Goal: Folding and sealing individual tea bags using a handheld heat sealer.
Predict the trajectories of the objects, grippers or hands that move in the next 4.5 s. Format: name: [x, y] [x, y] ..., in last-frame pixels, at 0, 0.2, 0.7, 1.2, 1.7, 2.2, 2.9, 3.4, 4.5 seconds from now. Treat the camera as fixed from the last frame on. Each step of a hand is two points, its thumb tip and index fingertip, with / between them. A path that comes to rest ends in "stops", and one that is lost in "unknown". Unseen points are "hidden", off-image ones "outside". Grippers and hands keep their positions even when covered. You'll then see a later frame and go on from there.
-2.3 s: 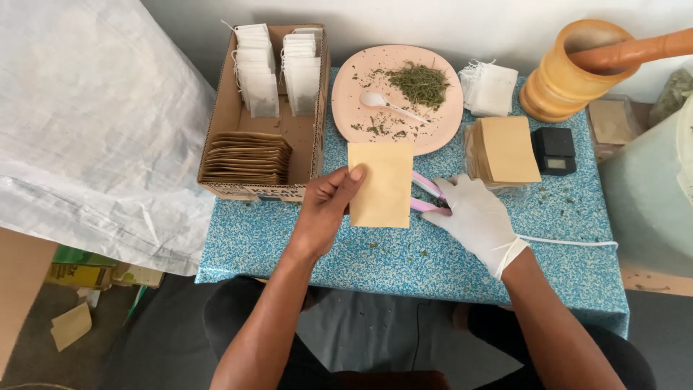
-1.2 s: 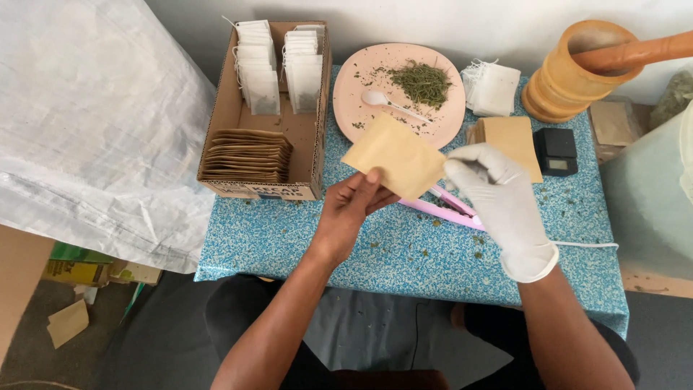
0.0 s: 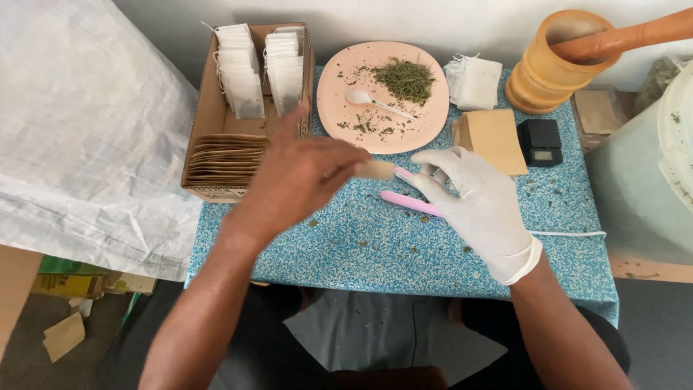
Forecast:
brown paper envelope: [370, 169] [293, 122] [247, 106] [253, 125] [251, 134] hidden hidden hidden hidden
left hand: [364, 173]/[370, 160] [280, 122]/[292, 101] [233, 96]/[243, 93] [244, 117]/[250, 114] [244, 127]/[252, 126] [276, 118]/[259, 129] [255, 93]/[255, 116] [259, 104]/[229, 105] [247, 109]/[239, 103]
right hand: [405, 179]/[414, 167] [414, 201]/[421, 168] [424, 215]/[434, 175] [427, 214]/[435, 177] [428, 214]/[434, 178] [430, 215]/[435, 183] [437, 218]/[446, 184] [427, 201]/[430, 173] [415, 205]/[420, 173]

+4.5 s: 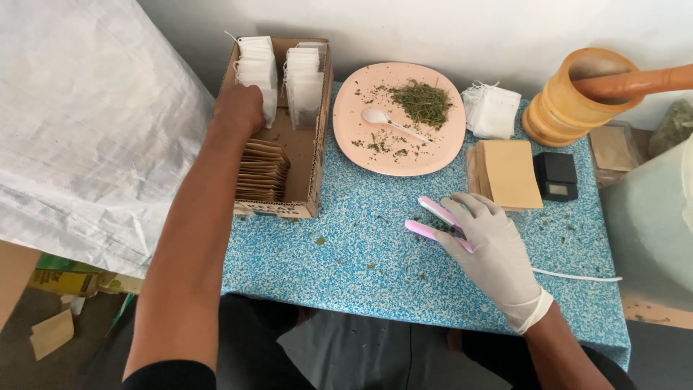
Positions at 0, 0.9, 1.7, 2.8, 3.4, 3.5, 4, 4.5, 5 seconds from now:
white tea bag: [264, 105] [391, 152] [422, 211] [397, 223] [382, 210] [381, 211] [376, 226] [402, 227] [420, 237]
pink handheld heat sealer: [446, 224] [441, 237] [441, 237] [441, 237] [441, 223] [441, 222] [481, 211] [429, 221] [425, 222]
left hand: [262, 118]/[254, 111] [355, 171]/[354, 167] [405, 229]/[386, 216] [384, 217]/[373, 166] [362, 208]/[353, 157] [363, 210]/[353, 156] [370, 215]/[361, 165] [389, 229]/[389, 184] [396, 232]/[398, 186]
right hand: [429, 232]/[435, 199] [422, 184]/[406, 172] [413, 181]/[412, 179] [405, 206]/[402, 200] [437, 238]/[449, 207] [437, 239]/[449, 208] [481, 229]/[461, 189] [434, 239]/[429, 205] [428, 237]/[422, 218]

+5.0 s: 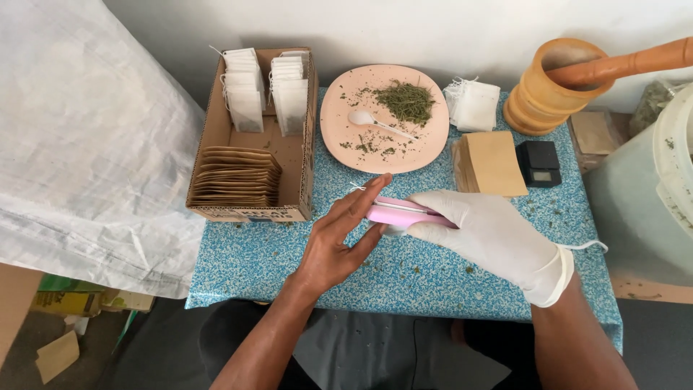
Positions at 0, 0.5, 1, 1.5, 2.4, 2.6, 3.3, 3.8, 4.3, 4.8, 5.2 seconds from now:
pink handheld heat sealer: [409, 214] [408, 214] [406, 225] [402, 227] [398, 223] [397, 222] [397, 220] [395, 220] [396, 221] [398, 222] [399, 226]
left hand: [383, 227]/[380, 182] [385, 227]/[380, 183] [388, 244]/[387, 199] [381, 246]/[380, 212] [376, 235]/[377, 209] [375, 235]/[375, 208] [373, 232]/[374, 207] [371, 230]/[372, 205] [371, 230]/[372, 205] [372, 233]/[373, 206] [376, 237]/[375, 207]
right hand: [414, 229]/[408, 212] [413, 228]/[415, 225] [409, 240]/[405, 220] [408, 244]/[404, 218] [410, 238]/[399, 222] [410, 237]/[399, 219] [409, 236]/[395, 219] [415, 235]/[409, 221] [412, 234]/[402, 221] [415, 238]/[403, 220] [401, 238]/[387, 205]

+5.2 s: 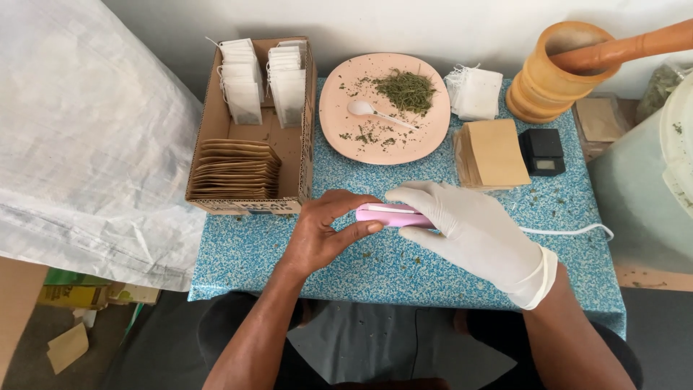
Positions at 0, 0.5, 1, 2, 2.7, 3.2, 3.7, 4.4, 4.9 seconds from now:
right hand: [402, 230]/[387, 196] [402, 228]/[363, 209] [413, 227]/[402, 209] [413, 225]/[389, 203] [412, 225]/[402, 207] [409, 229]/[400, 208] [403, 231]/[367, 208] [398, 234]/[395, 201] [398, 229]/[391, 204]

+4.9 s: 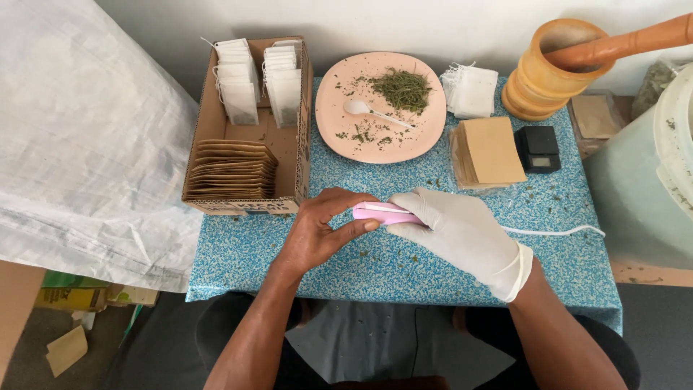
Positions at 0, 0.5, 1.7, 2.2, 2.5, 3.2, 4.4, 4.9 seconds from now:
pink handheld heat sealer: [395, 214] [394, 207] [396, 195] [397, 193] [396, 193] [394, 194] stops
left hand: [376, 225]/[377, 199] [376, 224]/[373, 180] [374, 211]/[377, 209] [384, 220]/[381, 214] [386, 219]/[382, 217] [373, 206]/[376, 214] stops
right hand: [394, 226]/[386, 202] [392, 218]/[382, 193] [396, 205]/[395, 211] [398, 201]/[393, 207] [396, 200]/[390, 205] [393, 207]/[389, 194] [390, 205]/[386, 185] [391, 207]/[386, 195]

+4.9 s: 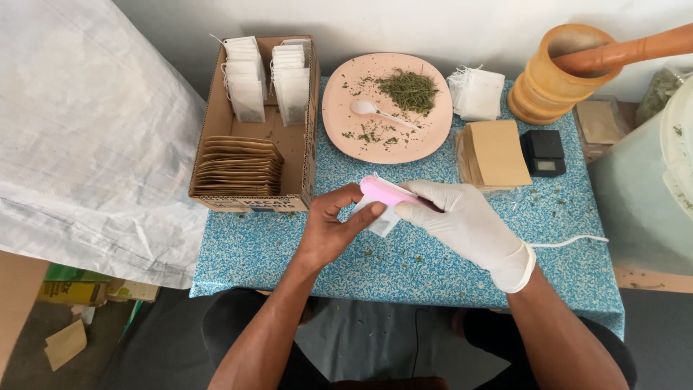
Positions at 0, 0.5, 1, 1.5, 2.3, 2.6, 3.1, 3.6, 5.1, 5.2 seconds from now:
white tea bag: [379, 217] [378, 214] [379, 214] [380, 215] [381, 217] [381, 218] [380, 220] [375, 207] [365, 180] [362, 178]
pink handheld heat sealer: [397, 195] [397, 193] [397, 194] [398, 195] [397, 197] [396, 198] [397, 199] [407, 193] [417, 204] [417, 205]
left hand: [384, 204]/[378, 213] [385, 205]/[380, 214] [385, 205]/[382, 214] [386, 206]/[382, 213] [386, 205]/[389, 202] [389, 206]/[391, 202] [387, 210]/[389, 202] [377, 206]/[379, 205] [367, 180]/[367, 186] [365, 177]/[367, 185]
right hand: [398, 206]/[393, 194] [396, 202]/[389, 200] [400, 201]/[391, 206] [397, 206]/[394, 196] [397, 206]/[396, 187] [398, 209]/[395, 188] [397, 213]/[393, 192] [404, 208]/[402, 171] [411, 219]/[421, 185] [412, 222]/[422, 186]

